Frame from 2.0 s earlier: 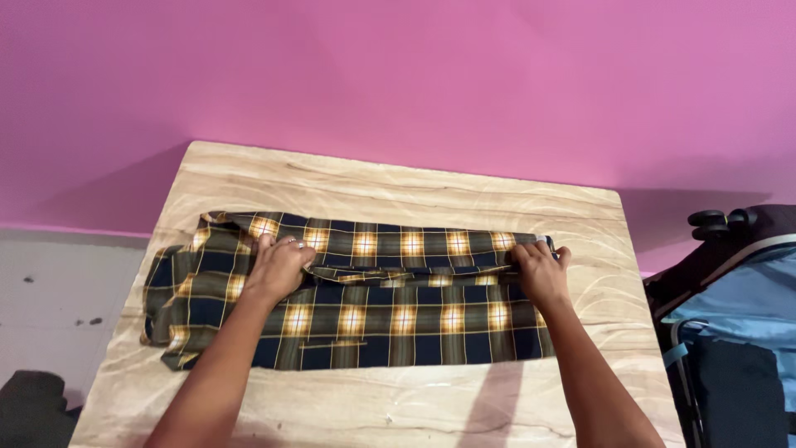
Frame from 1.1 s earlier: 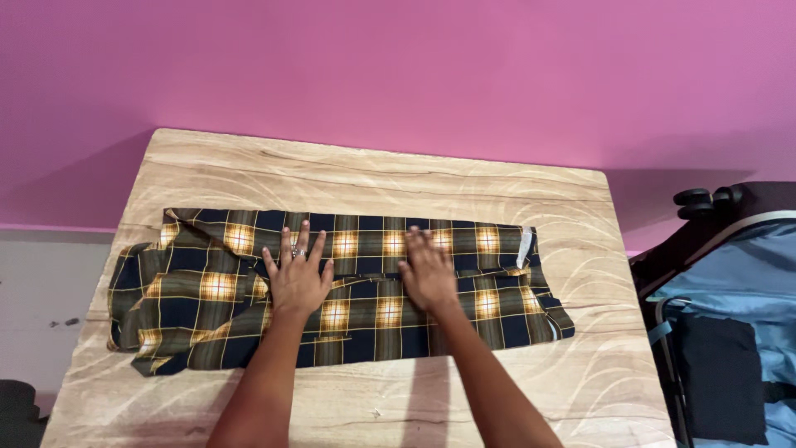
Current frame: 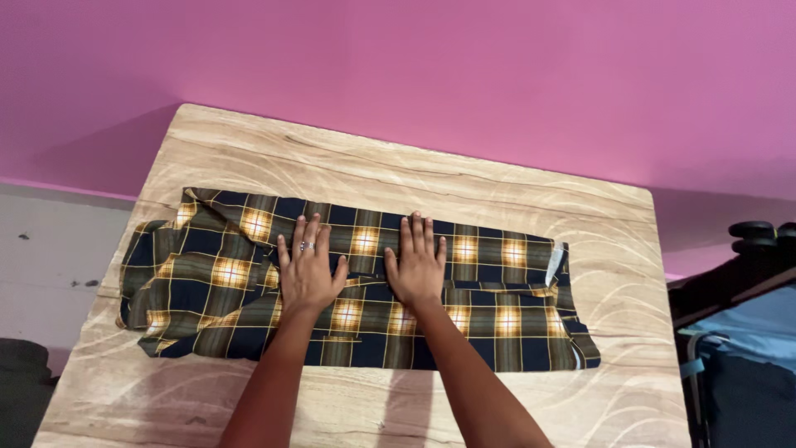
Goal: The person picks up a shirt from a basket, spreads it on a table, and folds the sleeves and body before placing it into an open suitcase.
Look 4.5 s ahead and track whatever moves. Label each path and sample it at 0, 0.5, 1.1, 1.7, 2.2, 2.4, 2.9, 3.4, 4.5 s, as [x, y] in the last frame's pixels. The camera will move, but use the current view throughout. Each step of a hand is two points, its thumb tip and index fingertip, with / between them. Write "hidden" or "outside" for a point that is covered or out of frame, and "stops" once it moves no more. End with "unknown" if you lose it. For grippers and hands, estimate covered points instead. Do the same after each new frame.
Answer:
left hand: [340, 259]/[325, 227] [235, 190]/[213, 202] [295, 226]/[283, 199] [212, 234]/[211, 232] [207, 348]/[196, 335] [186, 344]/[163, 352] [142, 271]/[125, 260] [123, 251]/[123, 242] [251, 231]/[228, 194]
right hand: [389, 248]/[406, 218] [393, 248]/[411, 218] [393, 249]/[411, 218] [398, 244]/[418, 214] [298, 290]/[309, 260] [294, 297]/[300, 263] [288, 301]/[294, 266] [291, 298]/[299, 265] [298, 301]/[308, 266]

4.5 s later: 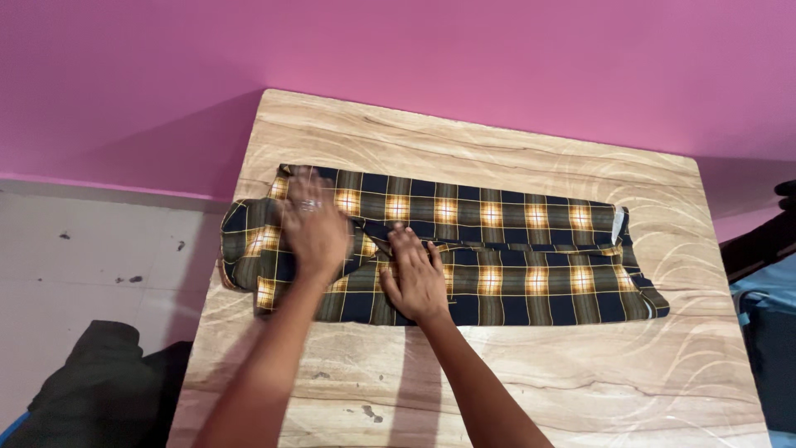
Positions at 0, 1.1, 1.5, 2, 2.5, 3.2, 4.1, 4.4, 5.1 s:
navy and yellow plaid shirt: [445, 250] [445, 250] [448, 268] [447, 261] [426, 269] [394, 266] [376, 267] stops
left hand: [336, 209]/[316, 175] [480, 265]/[467, 233] [480, 266]/[467, 238] [481, 265]/[470, 234] [501, 254]/[490, 243] [480, 249]/[468, 235] [492, 224]/[474, 214] [497, 227]/[472, 212] [505, 216]/[469, 203]
right hand: [386, 270]/[390, 239] [590, 276]/[606, 250] [612, 251]/[654, 262] [618, 250]/[625, 260] [574, 244]/[589, 235] [555, 270]/[571, 248] [532, 289]/[545, 259] stops

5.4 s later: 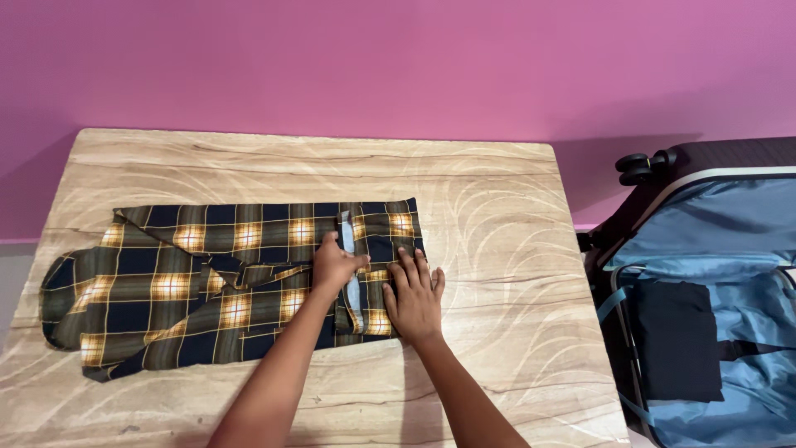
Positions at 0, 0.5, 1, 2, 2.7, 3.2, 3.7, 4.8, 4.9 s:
navy and yellow plaid shirt: [239, 281] [242, 279] [244, 280] [245, 277] [242, 269] [247, 271] [206, 278] [270, 253] [272, 249]
left hand: [372, 257]/[338, 231] [363, 262]/[338, 233] [360, 257]/[332, 233] [379, 276]/[381, 270] [374, 265]/[373, 248] [319, 242]/[321, 236] [223, 253]/[243, 257] [225, 266]/[195, 254] [199, 266]/[175, 268]
right hand: [386, 285]/[394, 264] [385, 270]/[387, 269] [379, 272]/[385, 244] [406, 205]/[408, 201] [406, 242]/[425, 250] [391, 235]/[404, 230] [245, 272]/[274, 234] [338, 259]/[344, 265] [347, 253]/[361, 256]

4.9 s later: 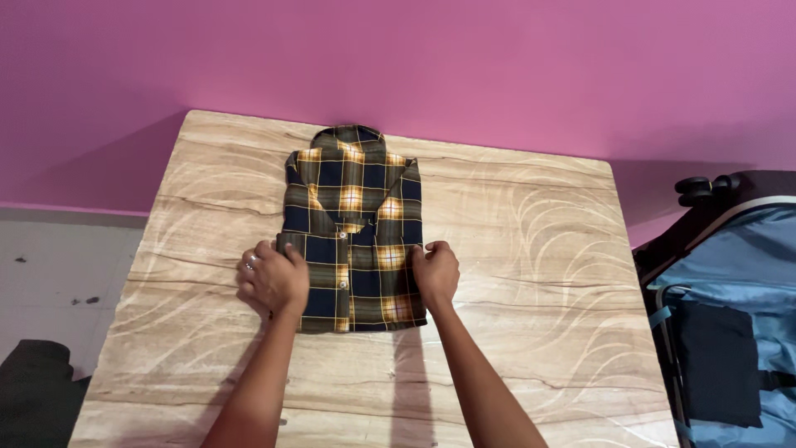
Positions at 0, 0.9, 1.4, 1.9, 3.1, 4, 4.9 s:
left hand: [289, 245]/[267, 246] [283, 250]/[283, 257] [283, 252]/[283, 261] [282, 253]/[283, 260] [316, 350]/[325, 293] [283, 310]/[303, 293] [300, 263]/[283, 246]
right hand: [417, 247]/[428, 252] [426, 250]/[425, 255] [425, 240]/[420, 253] [432, 246]/[426, 251] [394, 279]/[416, 248] [425, 320]/[421, 294] [414, 268]/[418, 257]

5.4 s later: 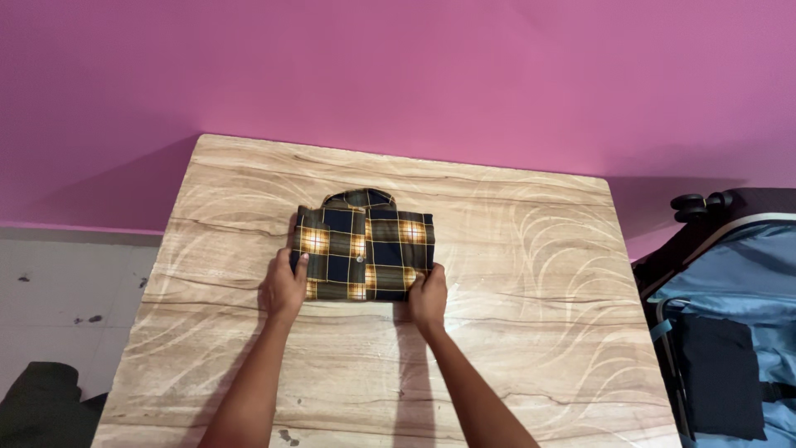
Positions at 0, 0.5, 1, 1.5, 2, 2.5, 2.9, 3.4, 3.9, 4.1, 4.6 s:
navy and yellow plaid shirt: [363, 250] [364, 255] [364, 255] [364, 255] [364, 255] [364, 255] [364, 255] [364, 255] [364, 255] [364, 255] [367, 306]
left hand: [305, 256]/[291, 251] [342, 261]/[335, 222] [352, 268]/[347, 235] [359, 271]/[344, 233] [361, 254]/[332, 213] [355, 268]/[325, 227] [354, 268]/[325, 227] [356, 285]/[334, 235] [338, 317]/[316, 290] [328, 268]/[320, 251] [334, 253]/[333, 241]
right hand: [422, 275]/[427, 268] [376, 259]/[390, 225] [368, 263]/[376, 233] [381, 260]/[394, 230] [381, 262]/[393, 232] [381, 262]/[394, 231] [398, 283]/[418, 250] [399, 281]/[419, 248] [410, 310]/[421, 298] [406, 265]/[412, 253] [398, 258]/[400, 253]

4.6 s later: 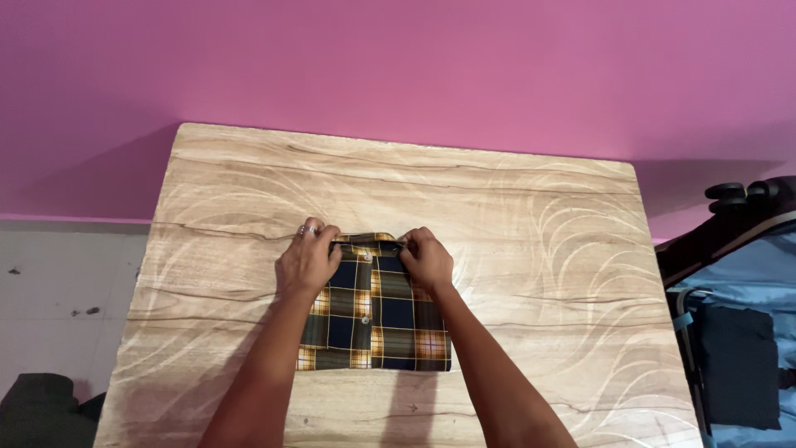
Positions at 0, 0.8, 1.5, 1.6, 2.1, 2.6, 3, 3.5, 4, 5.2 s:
navy and yellow plaid shirt: [373, 305] [370, 308] [365, 315] [370, 317] [365, 216] [357, 256] [369, 256] [390, 284] [399, 310] [402, 312]
left hand: [336, 249]/[334, 235] [328, 252]/[309, 241] [316, 294]/[294, 290] [314, 298]/[305, 295] [291, 256]/[290, 243] [335, 324]/[336, 299] [331, 293]/[310, 266] [363, 294]/[349, 298] [358, 292]/[337, 314] [361, 239]/[372, 237]
right hand: [406, 250]/[407, 244] [416, 249]/[416, 237] [422, 284]/[432, 291] [426, 284]/[431, 285] [432, 222]/[444, 204] [437, 249]/[423, 275] [441, 230]/[432, 231] [461, 246]/[472, 241] [467, 245]/[460, 255] [466, 250]/[454, 260]

